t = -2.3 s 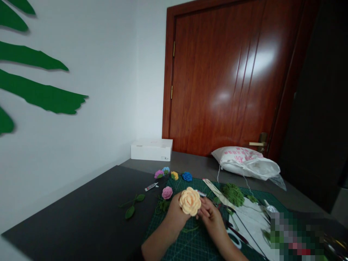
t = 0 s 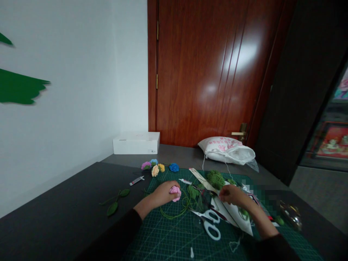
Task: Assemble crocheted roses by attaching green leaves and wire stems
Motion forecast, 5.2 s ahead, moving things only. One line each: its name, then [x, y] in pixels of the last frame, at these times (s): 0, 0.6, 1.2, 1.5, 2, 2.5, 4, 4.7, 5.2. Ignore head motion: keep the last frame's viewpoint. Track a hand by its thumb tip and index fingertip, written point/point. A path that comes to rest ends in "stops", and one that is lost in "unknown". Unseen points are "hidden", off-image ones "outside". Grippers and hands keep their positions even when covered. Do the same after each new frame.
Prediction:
green yarn strand: [175, 210] [175, 210] [180, 208] [181, 207] [182, 206] [179, 205] [177, 206] stops
long cream wire packet: [203, 181] [201, 176] stops
left hand: [178, 196]/[180, 191] [179, 185]/[181, 184] [188, 182]/[186, 185] [187, 186]/[184, 187] [187, 184]/[185, 187] [183, 183]/[181, 185] [181, 181]/[179, 184] [179, 176]/[177, 177] [176, 173]/[175, 174]
right hand: [218, 192]/[219, 191] [214, 183]/[217, 191] [199, 187]/[202, 190] [199, 205]/[198, 185] [197, 173]/[197, 169] [214, 205]/[210, 198] [191, 173]/[191, 169] [220, 176]/[221, 172] unknown

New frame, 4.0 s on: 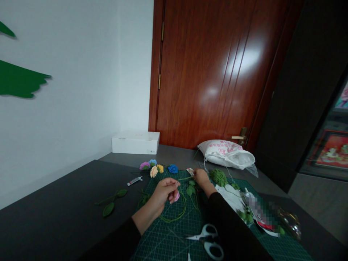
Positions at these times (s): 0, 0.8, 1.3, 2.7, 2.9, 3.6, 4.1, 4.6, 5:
silver needle: hidden hidden hidden [176, 219] [181, 201] hidden hidden hidden hidden
left hand: [181, 184]/[179, 187] [180, 179]/[177, 180] [177, 176]/[175, 177] [179, 187]/[176, 189] [183, 192]/[180, 194] [179, 186]/[173, 189] stops
right hand: [190, 176]/[191, 171] [220, 180]/[220, 176] unknown

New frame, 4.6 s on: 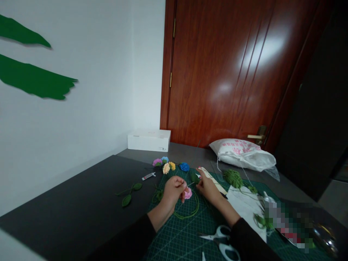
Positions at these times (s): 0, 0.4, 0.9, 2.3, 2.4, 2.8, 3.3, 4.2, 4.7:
white-handled scissors: [222, 239] [222, 239] [222, 239] [222, 239] [222, 239] [226, 244] [238, 216] [209, 196] [214, 198]
thin green stem wire: hidden hidden hidden [196, 153] [190, 148] [178, 138] [169, 140] [156, 139] [138, 133]
left hand: [190, 182]/[184, 185] [191, 182]/[185, 185] [193, 184]/[188, 187] [200, 190]/[196, 194] [194, 183]/[190, 188] [183, 173]/[183, 176] [177, 169]/[178, 173] [169, 164]/[170, 169] [154, 158]/[156, 162]
right hand: [198, 187]/[195, 171] [214, 182]/[214, 178] [220, 182]/[220, 178] [203, 181]/[203, 181] [211, 179]/[209, 178] [235, 252]/[222, 239] [236, 222]/[232, 214] [211, 194]/[207, 198] [215, 194]/[216, 201]

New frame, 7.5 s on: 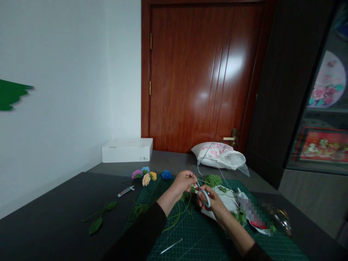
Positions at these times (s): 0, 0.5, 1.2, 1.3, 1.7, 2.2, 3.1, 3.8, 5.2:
white-handled scissors: [204, 195] [203, 195] [204, 195] [204, 195] [205, 194] [204, 195] [207, 193] [205, 237] [205, 238]
thin green stem wire: [200, 162] [203, 158] [195, 158] [193, 157] [193, 155] [193, 152] [198, 156] [159, 131] hidden
green yarn strand: [174, 216] [172, 216] [172, 217] [172, 217] [173, 217] [172, 217] [173, 217] [163, 217] [164, 220]
left hand: [199, 179]/[197, 181] [200, 181]/[197, 182] [201, 181]/[197, 180] [201, 180]/[197, 180] [201, 178]/[196, 179] [199, 177]/[196, 179] [200, 181]/[197, 183] [174, 150]/[169, 153] unknown
right hand: [198, 192]/[199, 194] [198, 193]/[199, 194] [199, 191]/[199, 193] [200, 191]/[199, 193] [201, 191]/[199, 192] [199, 193]/[199, 192] [201, 188]/[201, 187] [209, 246]/[198, 223] [198, 173]/[199, 173]

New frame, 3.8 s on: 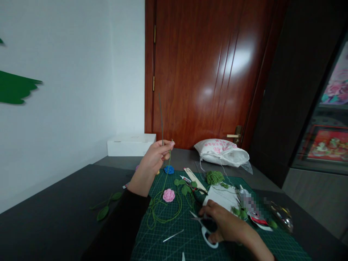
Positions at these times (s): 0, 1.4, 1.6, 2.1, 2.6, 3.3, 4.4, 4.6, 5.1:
thin green stem wire: [163, 125] hidden [180, 140] [192, 154] [188, 160] [178, 140] [198, 165] [192, 145] [196, 178]
black and red pliers: [198, 192] [198, 192] [198, 192] [198, 192] [198, 192] [197, 191] [194, 174] [196, 171] [202, 176]
right hand: [210, 237]/[199, 215] [200, 168]/[201, 169] [200, 180]/[200, 181] [200, 216]/[195, 214] [215, 239]/[205, 222] [203, 198]/[202, 195] [201, 161]/[201, 171] [202, 159]/[202, 168] [206, 164]/[207, 173]

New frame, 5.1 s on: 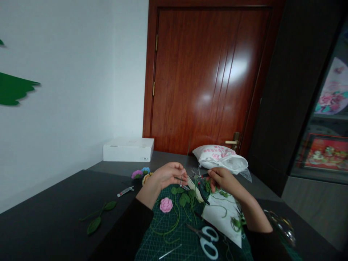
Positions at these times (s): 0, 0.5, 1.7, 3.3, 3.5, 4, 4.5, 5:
thin green stem wire: [196, 188] hidden [207, 162] [192, 146] [199, 154] [212, 164] stops
black and red pliers: [202, 185] [203, 187] [198, 182] [194, 175] [201, 172] [217, 167] [219, 167] [219, 165]
left hand: [188, 173]/[184, 172] [195, 175]/[190, 177] [201, 181]/[196, 184] [188, 168]/[184, 169] [188, 168]/[186, 170] [184, 172]/[182, 173] [179, 157]/[178, 158] [193, 160]/[190, 161]
right hand: [207, 172]/[207, 182] [206, 174]/[207, 184] [204, 172]/[204, 182] [191, 171]/[193, 177] [199, 166]/[199, 171] [210, 162]/[210, 165] stops

